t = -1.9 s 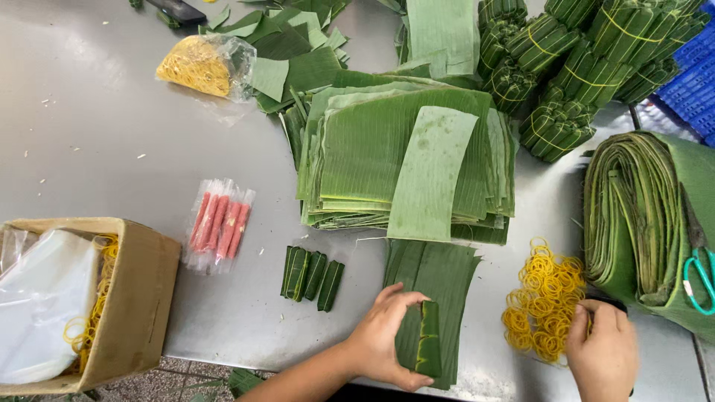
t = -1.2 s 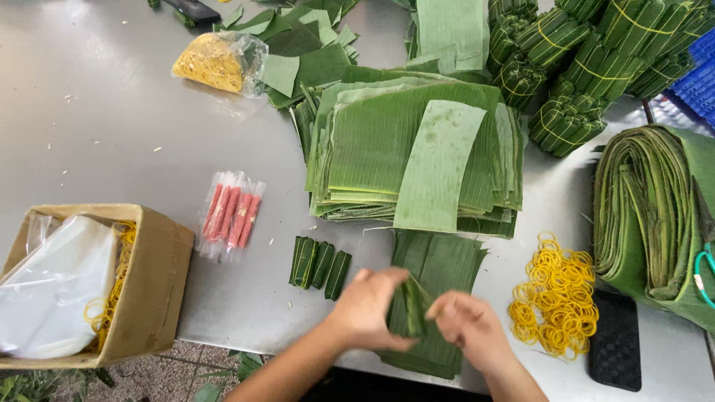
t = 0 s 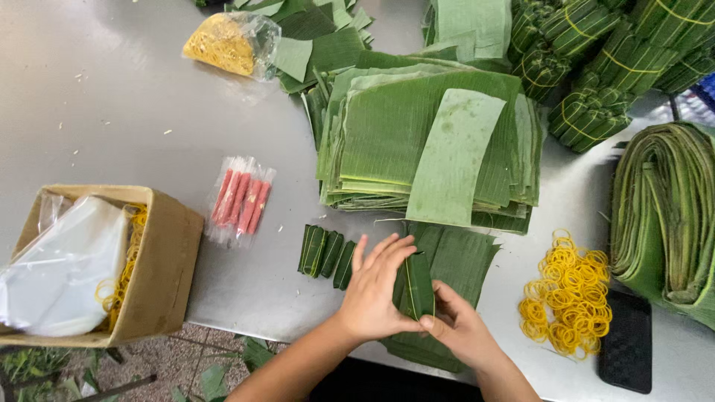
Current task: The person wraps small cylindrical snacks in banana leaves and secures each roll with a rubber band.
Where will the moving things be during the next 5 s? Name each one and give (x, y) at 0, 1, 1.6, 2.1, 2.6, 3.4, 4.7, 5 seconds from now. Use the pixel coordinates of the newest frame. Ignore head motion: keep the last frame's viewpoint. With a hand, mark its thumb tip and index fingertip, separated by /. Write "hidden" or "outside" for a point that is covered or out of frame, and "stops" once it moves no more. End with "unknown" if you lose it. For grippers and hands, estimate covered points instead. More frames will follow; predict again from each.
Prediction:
banana leaf roll: (417, 286) hidden hidden hidden hidden (338, 261) stops
pale banana leaf strip: (454, 157) (385, 231) (353, 218) (369, 227) (348, 221) (426, 354) (442, 284) (442, 284)
pink snack in plastic wrap: hidden hidden hidden hidden hidden hidden (418, 289) (430, 300)
left hand: (429, 327)/(412, 250) (380, 261)/(390, 249) (368, 232)/(390, 232) (359, 226)/(366, 209) (347, 211)/(348, 192) (452, 335)/(453, 327) (416, 289)/(421, 279) (409, 285)/(420, 293)
right hand: (426, 320)/(418, 290) (411, 310)/(401, 295) (533, 278)/(503, 281) (425, 279)/(412, 298) (517, 274)/(505, 275) (449, 319)/(460, 309) (446, 313)/(436, 292) (465, 310)/(459, 330)

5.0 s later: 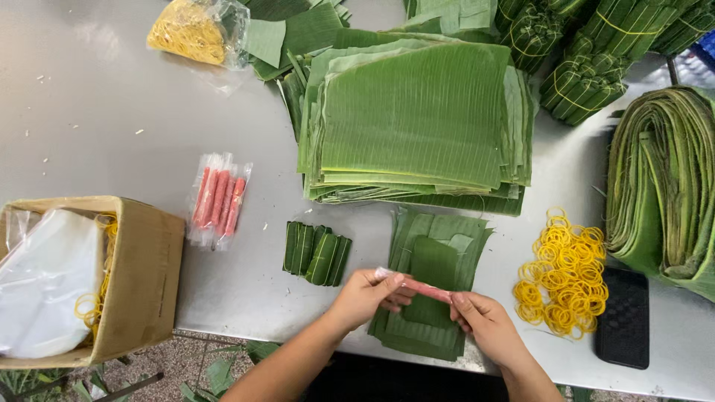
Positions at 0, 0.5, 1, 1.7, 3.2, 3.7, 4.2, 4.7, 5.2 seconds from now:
pale banana leaf strip: (431, 274) (432, 271) (429, 255) (433, 242) hidden hidden hidden hidden hidden
banana leaf wrapper: (430, 285) (430, 285) (430, 285) (430, 285) (449, 288) (447, 266) (443, 241) (440, 236) (429, 273)
left hand: (396, 276)/(409, 283) (414, 324)/(417, 296) (419, 296)/(420, 283) (421, 263)/(422, 253) (426, 300)/(426, 285) (431, 279)/(432, 266) (427, 253)/(427, 239) (436, 251)/(433, 225) (428, 282)/(432, 254)
right hand: (457, 296)/(451, 316) (440, 322)/(439, 302) (436, 299)/(438, 281) (446, 270)/(436, 245) (442, 308)/(447, 288) (441, 284)/(443, 264) (448, 262)/(444, 239) (449, 257)/(453, 225) (431, 316)/(430, 269)

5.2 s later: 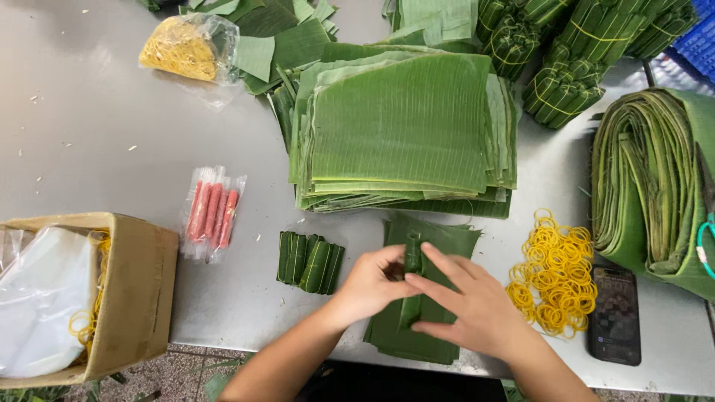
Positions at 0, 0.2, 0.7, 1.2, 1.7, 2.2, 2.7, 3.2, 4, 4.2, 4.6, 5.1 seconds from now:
banana leaf wrapper: (412, 279) (419, 284) (415, 280) (410, 313) (429, 314) (439, 310) (424, 299) (419, 305) (394, 288) (407, 292) (413, 294) (318, 288)
yellow rubber band: hidden hidden hidden hidden hidden hidden (542, 235) (435, 274) (393, 291) (406, 292) (415, 294) hidden
left hand: (418, 288)/(422, 260) (420, 296)/(422, 252) (419, 307)/(414, 248) (402, 299)/(437, 317) (417, 346)/(438, 280) (438, 340)/(438, 275) (424, 337)/(416, 263) (412, 344)/(415, 267) (409, 307)/(375, 251) (418, 324)/(394, 249) (421, 338)/(409, 250) (325, 326)/(314, 252)
right hand: (421, 322)/(418, 275) (422, 326)/(415, 271) (420, 307)/(419, 267) (413, 308)/(412, 290) (446, 288)/(437, 280) (469, 280)/(449, 283) (528, 226)/(531, 223) (455, 272)/(448, 287) (464, 291)/(439, 257) (425, 305)/(407, 276) (428, 305)/(407, 277) (408, 218)/(411, 205)

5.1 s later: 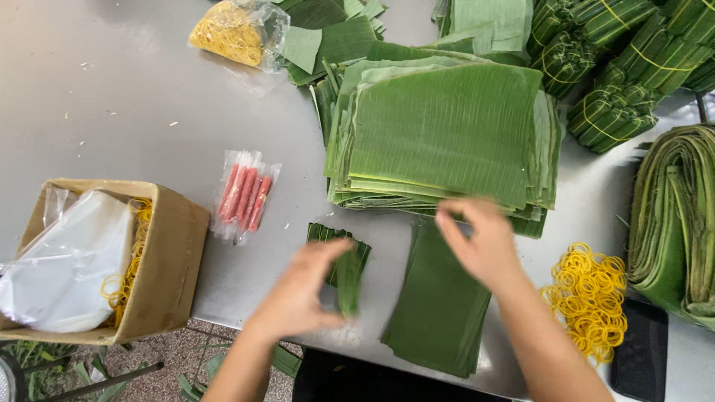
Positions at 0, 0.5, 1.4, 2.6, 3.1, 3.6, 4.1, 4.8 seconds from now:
banana leaf wrapper: (349, 279) (317, 248) (310, 245) stops
large banana leaf sheet: (442, 131) (449, 115) (446, 217) (529, 141) (485, 137) stops
small banana leaf piece: hidden hidden hidden (180, 220) (420, 328) (435, 328) (443, 279) (442, 275)
pink snack in plastic wrap: hidden hidden hidden (254, 204) (254, 204) (254, 204) (254, 204) (260, 190)
left hand: (349, 318)/(348, 243) (297, 274)/(316, 225) (362, 243)/(360, 220) (199, 212)/(238, 218) (403, 275)/(420, 286) (434, 345)/(418, 334) (274, 210)/(259, 196) (265, 203)/(261, 182)
right hand: (443, 221)/(447, 209) (479, 158)/(480, 155) (456, 269)/(451, 269) (516, 190)/(510, 202) (427, 331)/(410, 294) (445, 301)/(457, 302) (437, 325)/(423, 304) (431, 335)/(418, 310)

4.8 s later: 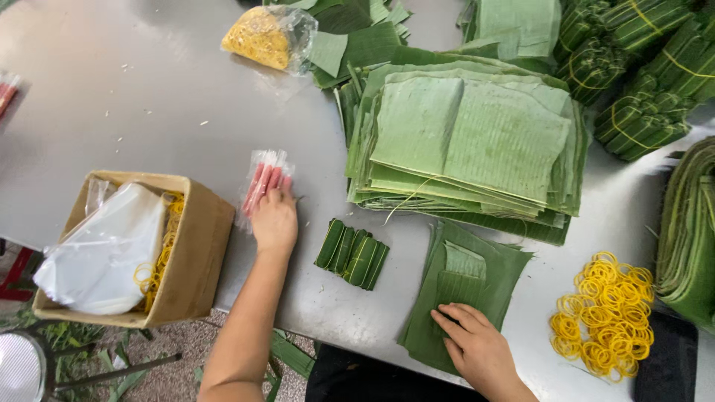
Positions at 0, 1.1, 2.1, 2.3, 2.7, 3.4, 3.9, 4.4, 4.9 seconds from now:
small banana leaf piece: (460, 279) (466, 276) (466, 276) (466, 276) (466, 276) (467, 264) (469, 259) (452, 281) (453, 280)
pink snack in plastic wrap: (274, 188) (463, 295) (454, 305) (456, 306) (457, 310) hidden hidden (431, 295) hidden
pink snack in plastic wrap: (285, 188) (297, 197) stops
left hand: (288, 202)/(285, 181) (450, 305)/(454, 296) (449, 298)/(454, 300) (442, 290)/(452, 296) (437, 299)/(428, 301) (460, 295)/(463, 289) (449, 287)/(461, 275) (420, 354)/(430, 339) (421, 335)/(437, 318)
right hand: (447, 339)/(435, 313) (458, 308)/(448, 296) (463, 321)/(463, 301) (475, 326)/(473, 330) (478, 321)/(485, 328) (470, 314)/(472, 297) (474, 299)/(472, 277) (456, 349)/(456, 302) (462, 367)/(457, 300)

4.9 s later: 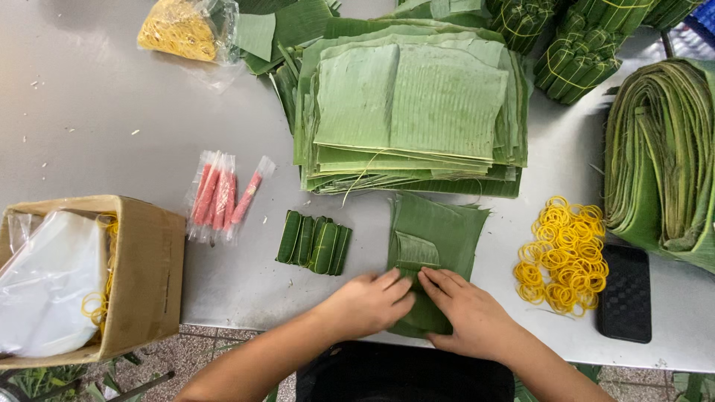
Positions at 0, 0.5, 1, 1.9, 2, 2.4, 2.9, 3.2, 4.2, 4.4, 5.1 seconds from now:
banana leaf wrapper: (431, 268) (431, 272) (427, 255) (427, 228) (432, 246) (418, 262) (434, 274) (429, 305) (457, 318) (465, 310) (460, 287)
left hand: (392, 316)/(404, 296) (416, 265)/(418, 250) (421, 260)/(416, 249) (427, 243)/(422, 212) (434, 261)/(434, 228) (430, 269)/(427, 246) (422, 312)/(431, 239) (427, 313)/(445, 267) (442, 350)/(464, 276) (457, 342)/(465, 268) (453, 327)/(455, 251)
right hand: (436, 338)/(424, 274) (425, 296)/(426, 274) (431, 269)/(434, 254) (446, 248)/(445, 218) (450, 258)/(449, 222) (434, 301)/(434, 261) (437, 307)/(436, 256) (423, 322)/(419, 288) (469, 280)/(457, 278) (480, 275)/(459, 273) (520, 270)/(517, 262)

